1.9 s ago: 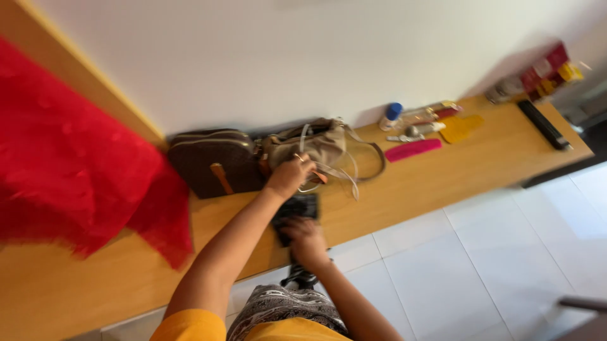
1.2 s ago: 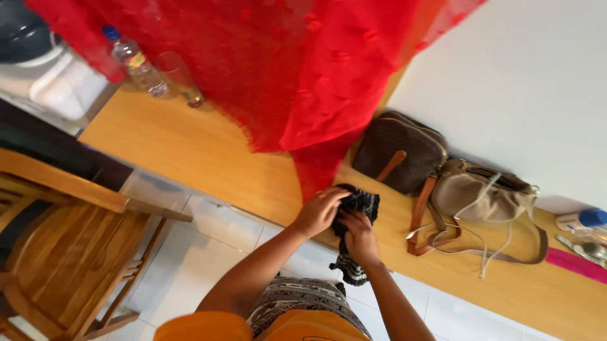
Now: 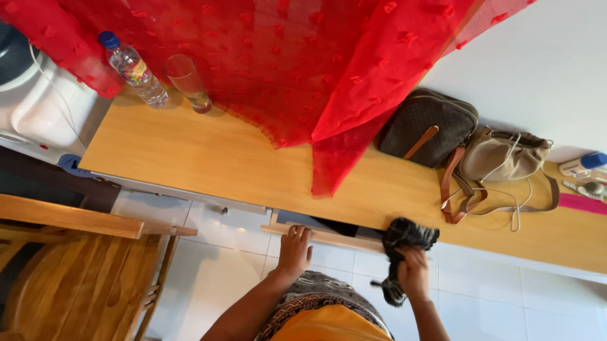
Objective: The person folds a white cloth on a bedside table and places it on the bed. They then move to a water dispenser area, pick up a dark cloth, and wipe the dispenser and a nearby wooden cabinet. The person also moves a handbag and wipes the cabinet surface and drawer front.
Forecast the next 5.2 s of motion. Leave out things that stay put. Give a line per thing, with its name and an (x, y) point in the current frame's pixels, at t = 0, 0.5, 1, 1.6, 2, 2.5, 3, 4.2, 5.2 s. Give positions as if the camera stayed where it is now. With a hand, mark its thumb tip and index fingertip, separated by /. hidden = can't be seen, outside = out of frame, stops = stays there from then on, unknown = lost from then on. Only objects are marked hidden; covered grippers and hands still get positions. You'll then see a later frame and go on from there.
dark striped cloth: (405, 246) (311, 234) (391, 243) (380, 236) (373, 256) (308, 230) (408, 251) (397, 252) (431, 249)
white drawer: (332, 234) (332, 235) (341, 226) (341, 226) (348, 227) (369, 230) (404, 235) stops
left hand: (311, 247)/(311, 232) (291, 239)/(287, 219) (305, 231)/(316, 192) (305, 208)/(327, 191) (340, 244)/(361, 196) (355, 233)/(383, 211) (361, 226)/(385, 212) (363, 220)/(386, 211) (359, 219)/(382, 211)
right hand: (411, 260)/(402, 252) (302, 246)/(297, 226) (382, 251)/(379, 239) (377, 260)/(371, 252) (386, 252)/(385, 248) (318, 227)/(327, 224) (417, 246)/(419, 245) (414, 242)/(409, 227) (433, 241)/(434, 244)

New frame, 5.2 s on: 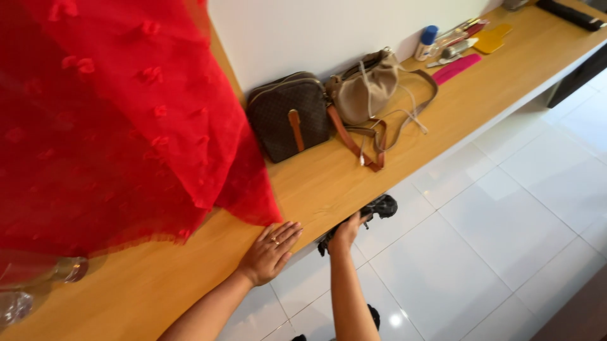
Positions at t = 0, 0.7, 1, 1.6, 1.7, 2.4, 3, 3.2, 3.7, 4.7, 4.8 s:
dark striped cloth: (365, 216) (441, 188) (400, 221) (405, 218) (392, 229) (468, 181) (513, 123) (484, 141) (455, 158) (449, 159) (456, 158)
handbag straps and white cable: (387, 134) (387, 134) (387, 134) (387, 134) (387, 134) (387, 134) (387, 134) (387, 134) (430, 137) (424, 144) (425, 146)
left hand: (290, 253)/(300, 231) (401, 232)/(410, 212) (452, 183)/(457, 164) (446, 172)/(456, 157) (446, 171)/(455, 157) (451, 173)/(461, 158) (437, 156)/(437, 133) (429, 146)/(420, 126) (400, 150)/(399, 146) (414, 139)/(393, 131) (425, 142)/(398, 130)
right hand: (359, 211)/(365, 208) (441, 179)/(422, 173) (400, 215)/(385, 210) (413, 209)/(399, 212) (405, 215)/(394, 213) (477, 163)/(473, 170) (503, 117)/(518, 111) (466, 151)/(470, 137) (453, 173)/(444, 149) (436, 156)/(425, 139) (449, 160)/(437, 146)

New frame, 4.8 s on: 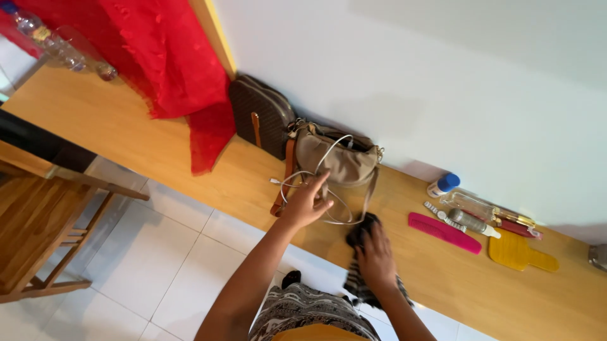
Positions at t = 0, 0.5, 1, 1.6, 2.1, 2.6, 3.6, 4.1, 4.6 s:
dark striped cloth: (365, 254) (312, 256) (326, 258) (314, 260) (396, 285) (417, 289) (318, 293) (373, 330) (332, 323)
white drawer: hidden hidden hidden (292, 258) (329, 265) (340, 272) (338, 282) (336, 295) (339, 293)
handbag straps and white cable: (311, 194) (304, 202) stops
left hand: (334, 201)/(329, 171) (306, 215)/(304, 194) (236, 231)/(239, 225) (320, 267)/(306, 261) (331, 241)/(304, 242) (332, 254)/(301, 252) (308, 290)/(281, 281) (303, 290)/(260, 284) (303, 306)/(259, 294)
right hand: (358, 247)/(367, 230) (296, 259)/(295, 238) (331, 279)/(323, 253) (321, 277)/(315, 256) (398, 297)/(397, 276) (409, 292)/(415, 268) (318, 309)/(315, 287) outside/(374, 324) (331, 340)/(329, 314)

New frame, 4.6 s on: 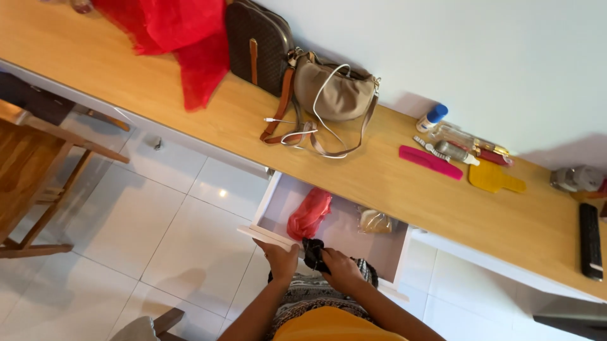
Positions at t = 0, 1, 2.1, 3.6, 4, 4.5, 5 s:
dark striped cloth: (324, 259) (362, 261) (273, 212) (273, 235) (342, 273) (238, 226) (300, 264)
white drawer: (330, 232) (314, 237) stops
red plastic bag: (309, 214) (348, 215) (322, 214) stops
left hand: (296, 244)/(253, 236) (350, 241)/(350, 221) (252, 228)/(246, 211) (265, 234)/(253, 218) (232, 252)/(228, 239) (233, 305)/(234, 293) (247, 290)/(237, 281)
right hand: (323, 274)/(321, 250) (360, 261)/(362, 255) (266, 217)/(273, 193) (272, 250)/(268, 241) (355, 301)/(344, 286) (249, 248)/(228, 237) (314, 289)/(296, 270)

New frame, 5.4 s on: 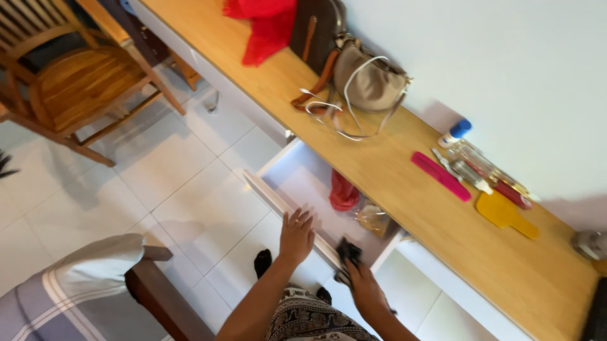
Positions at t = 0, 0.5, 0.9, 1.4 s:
dark striped cloth: (349, 260) (352, 261) (378, 268) (380, 255)
left hand: (312, 231)/(311, 217) (312, 232)/(311, 220) (343, 248)/(340, 237) (341, 275)/(341, 233)
right hand: (353, 287)/(349, 259) (355, 285)/(351, 272) (368, 284)/(374, 268) (366, 253)/(387, 236)

